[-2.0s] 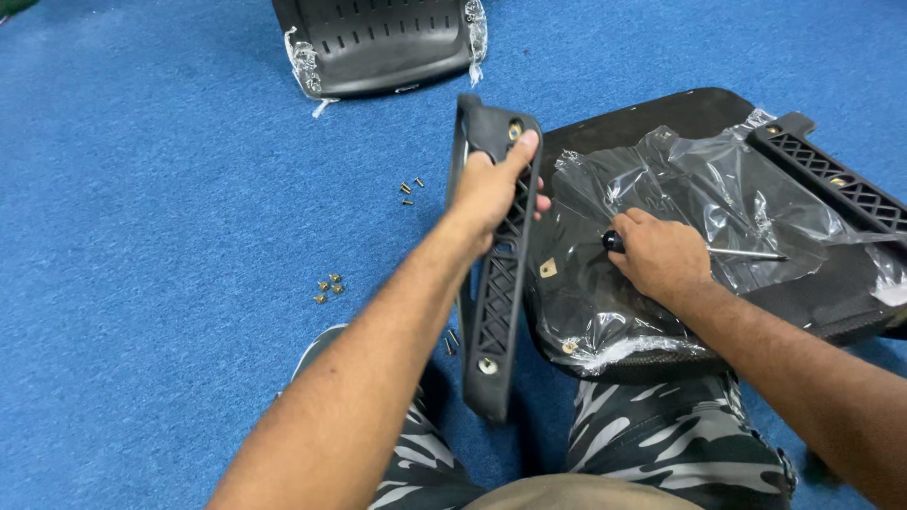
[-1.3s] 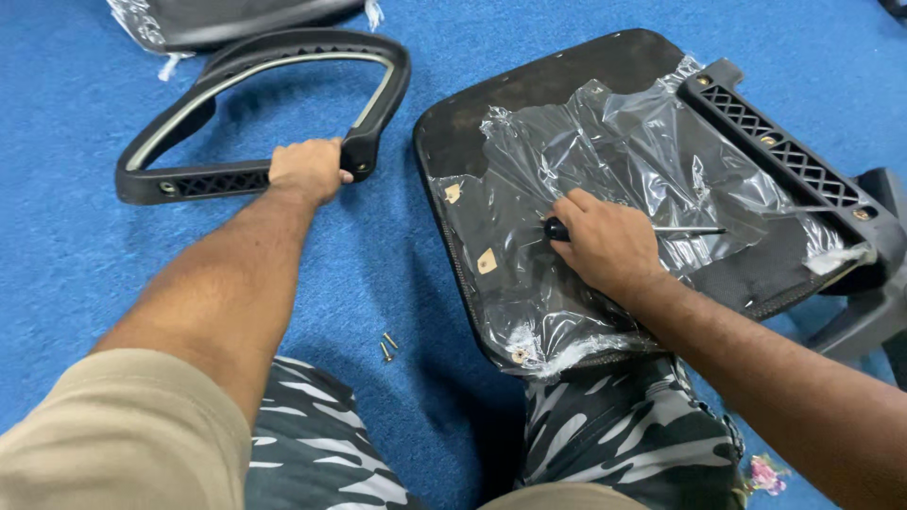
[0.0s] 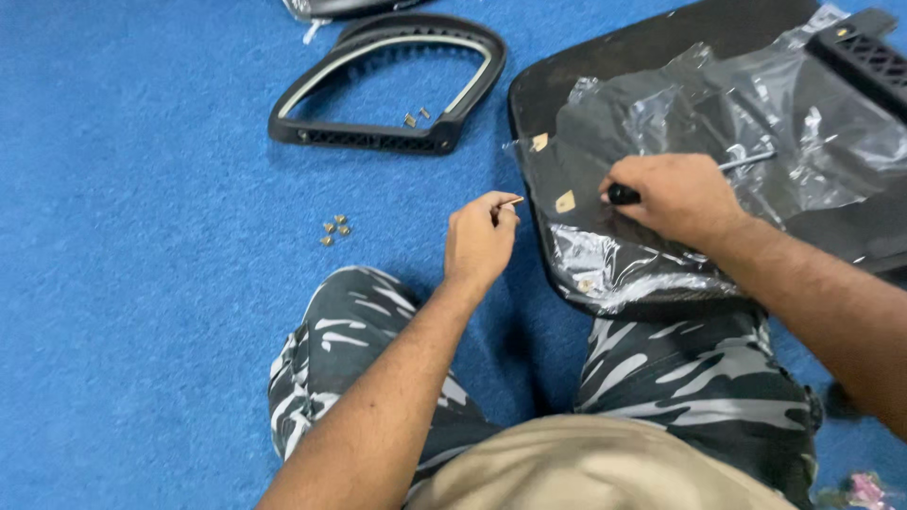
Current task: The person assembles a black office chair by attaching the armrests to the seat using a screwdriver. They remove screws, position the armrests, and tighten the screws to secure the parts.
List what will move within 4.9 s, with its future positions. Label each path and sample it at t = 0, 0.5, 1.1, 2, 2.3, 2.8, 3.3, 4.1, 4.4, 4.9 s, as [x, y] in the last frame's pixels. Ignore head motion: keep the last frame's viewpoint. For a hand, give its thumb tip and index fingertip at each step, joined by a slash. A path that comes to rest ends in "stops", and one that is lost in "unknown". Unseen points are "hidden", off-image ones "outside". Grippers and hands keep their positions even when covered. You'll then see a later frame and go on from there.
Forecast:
plastic-wrapped black chair seat with armrest: [716, 156] [716, 156] [716, 156] [720, 168] [713, 151] [676, 111] [651, 125] [607, 183] stops
black-handled screwdriver: [680, 178] [654, 175] [648, 181] [874, 263] outside [884, 176] [778, 273] [666, 375] [646, 398] [672, 417]
small metal screw: [512, 203] [445, 269] [427, 285] [387, 384] stops
left hand: [508, 205]/[514, 198] [436, 271]/[439, 273] [419, 281]/[417, 283] [566, 225]/[549, 218] [572, 172]/[539, 154] [515, 136]/[505, 131] [530, 193]/[506, 173] [477, 250]/[459, 248] [465, 250]/[445, 250] [490, 260]/[466, 262]
right hand: [610, 204]/[612, 189] [592, 197]/[594, 188] [585, 201]/[587, 193] [902, 187]/outside [855, 260]/[886, 279] [820, 184]/[857, 185] [794, 146]/[834, 108] [612, 329]/[631, 342] [619, 341]/[630, 353] [654, 362]/[658, 358]

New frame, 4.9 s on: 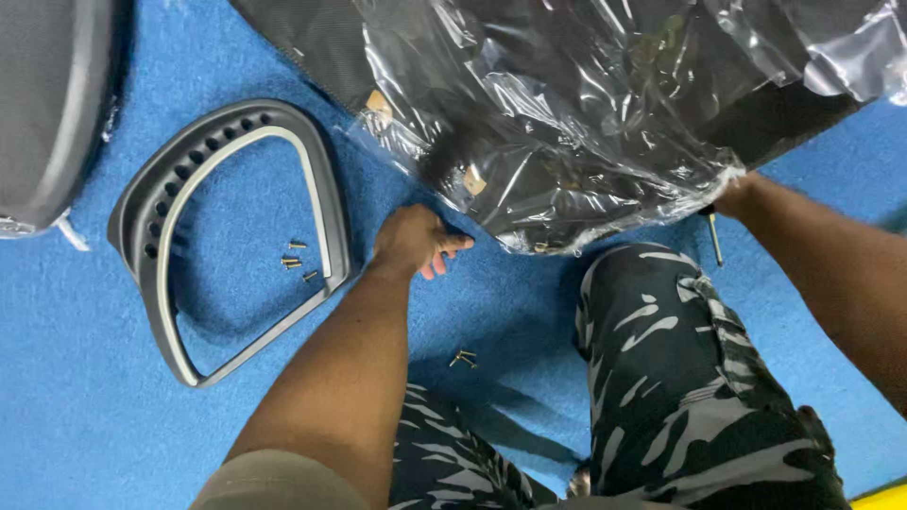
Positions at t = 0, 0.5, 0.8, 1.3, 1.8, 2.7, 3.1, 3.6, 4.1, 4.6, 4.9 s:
plastic-wrapped black chair seat with armrest: [567, 92] [567, 92] [567, 92] [567, 92] outside [546, 19] outside outside outside [620, 8] [659, 14]
black-handled screwdriver: [711, 227] [707, 234] [715, 220] [694, 175] [710, 92] [740, 82] [701, 117] [714, 62] [667, 77] outside outside
left hand: [476, 245]/[451, 256] [494, 258]/[467, 269] [511, 237]/[484, 249] [485, 196]/[464, 206] outside outside outside outside outside [475, 152]/[435, 175] [550, 167]/[501, 178]
right hand: [677, 180]/[676, 163] [664, 191]/[651, 180] [660, 183]/[650, 180] [655, 131]/[648, 140] [690, 19]/outside [715, 8]/[731, 20] [683, 45]/[689, 46] [670, 7]/[675, 1] outside/[662, 11] outside outside

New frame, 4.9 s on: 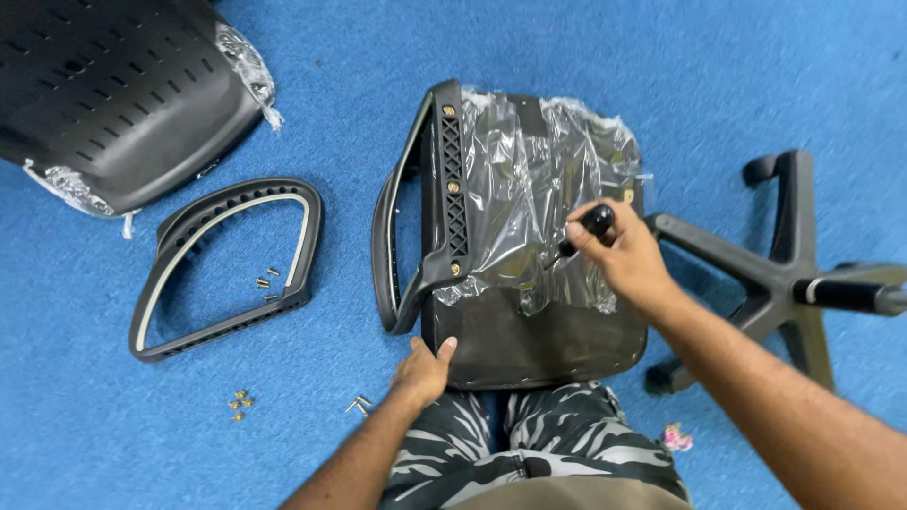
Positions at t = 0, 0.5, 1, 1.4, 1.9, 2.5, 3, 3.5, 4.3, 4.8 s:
plastic-wrapped black chair seat with armrest: [527, 241] [509, 237] [519, 231] [528, 226] [523, 232] [523, 226] [523, 226] [522, 225] [519, 224] [518, 218]
black-handled screwdriver: [581, 235] [532, 268] [511, 267] [519, 269] [514, 282] [513, 280] [514, 287] [508, 301] [503, 296] [503, 286]
left hand: [456, 340]/[418, 342] [448, 281]/[411, 269] [456, 293]/[420, 281] [459, 288]/[423, 277] [457, 277]/[425, 273] stops
right hand: [568, 229]/[572, 224] [547, 267]/[535, 270] [527, 278]/[514, 261] [538, 281]/[528, 262] [535, 297]/[525, 274] [534, 296]/[526, 273] [529, 305]/[520, 280] [527, 330]/[514, 296] [523, 321]/[505, 293] [513, 276]/[510, 301]

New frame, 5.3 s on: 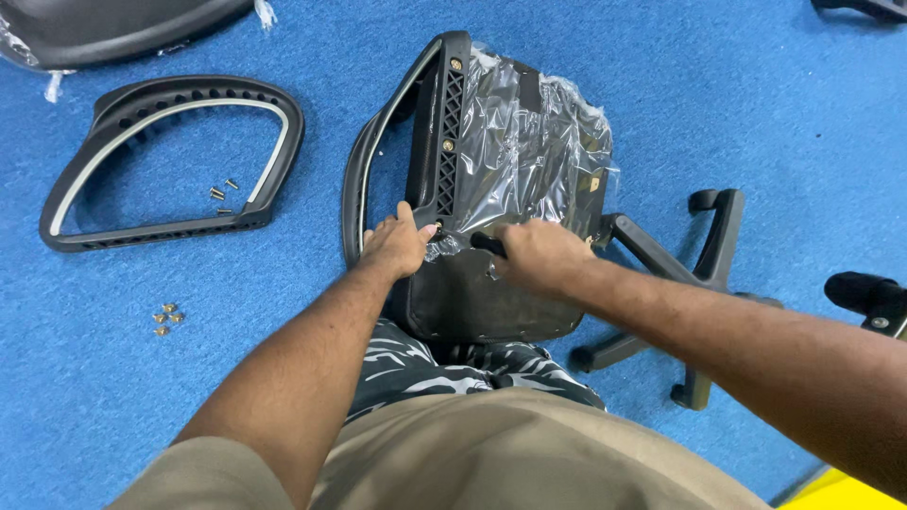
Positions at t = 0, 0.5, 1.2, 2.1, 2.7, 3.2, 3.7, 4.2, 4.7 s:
right hand: [497, 254]/[508, 254] [494, 247]/[490, 265] [492, 251]/[491, 268] [493, 251]/[495, 266] [502, 254]/[506, 255] [494, 248]/[504, 240] [501, 255]/[509, 261] [506, 227]/[491, 252] [502, 243]/[501, 258]

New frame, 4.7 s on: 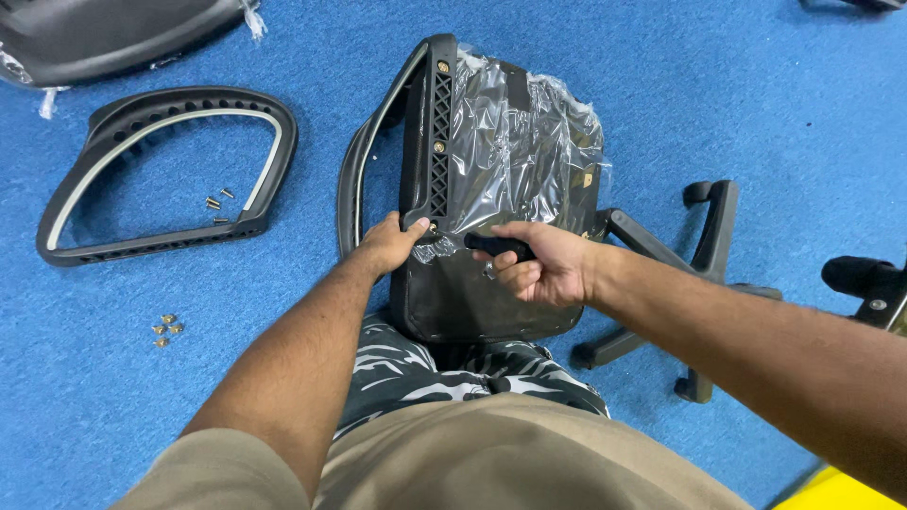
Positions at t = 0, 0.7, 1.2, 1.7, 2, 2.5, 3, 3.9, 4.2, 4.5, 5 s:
right hand: [494, 242]/[494, 257] [491, 247]/[492, 259] [495, 240]/[491, 252] [500, 242]/[489, 256] [495, 254]/[499, 229] [492, 261]/[497, 243] [490, 258]/[495, 250] [504, 229]/[489, 251] [502, 251]/[503, 235] [491, 239]/[497, 260] [490, 243]/[489, 247]

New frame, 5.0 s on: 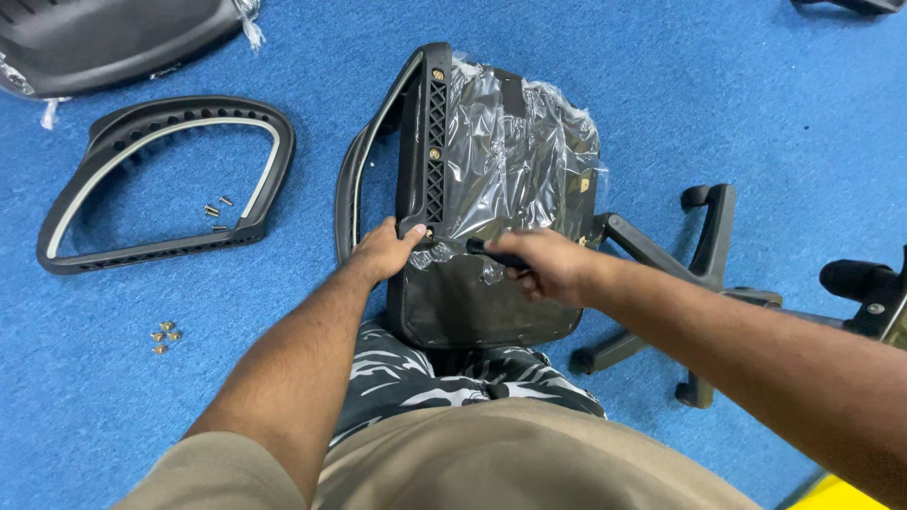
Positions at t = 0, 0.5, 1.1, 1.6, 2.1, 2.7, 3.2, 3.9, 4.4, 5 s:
right hand: [488, 246]/[488, 251] [487, 266]/[502, 236] [496, 253]/[502, 263] [495, 253]/[508, 241] [501, 252]/[505, 240] [517, 264]/[510, 229] [524, 266]/[516, 236] [517, 256]/[521, 239] [495, 262]/[510, 234] [503, 245]/[501, 260]

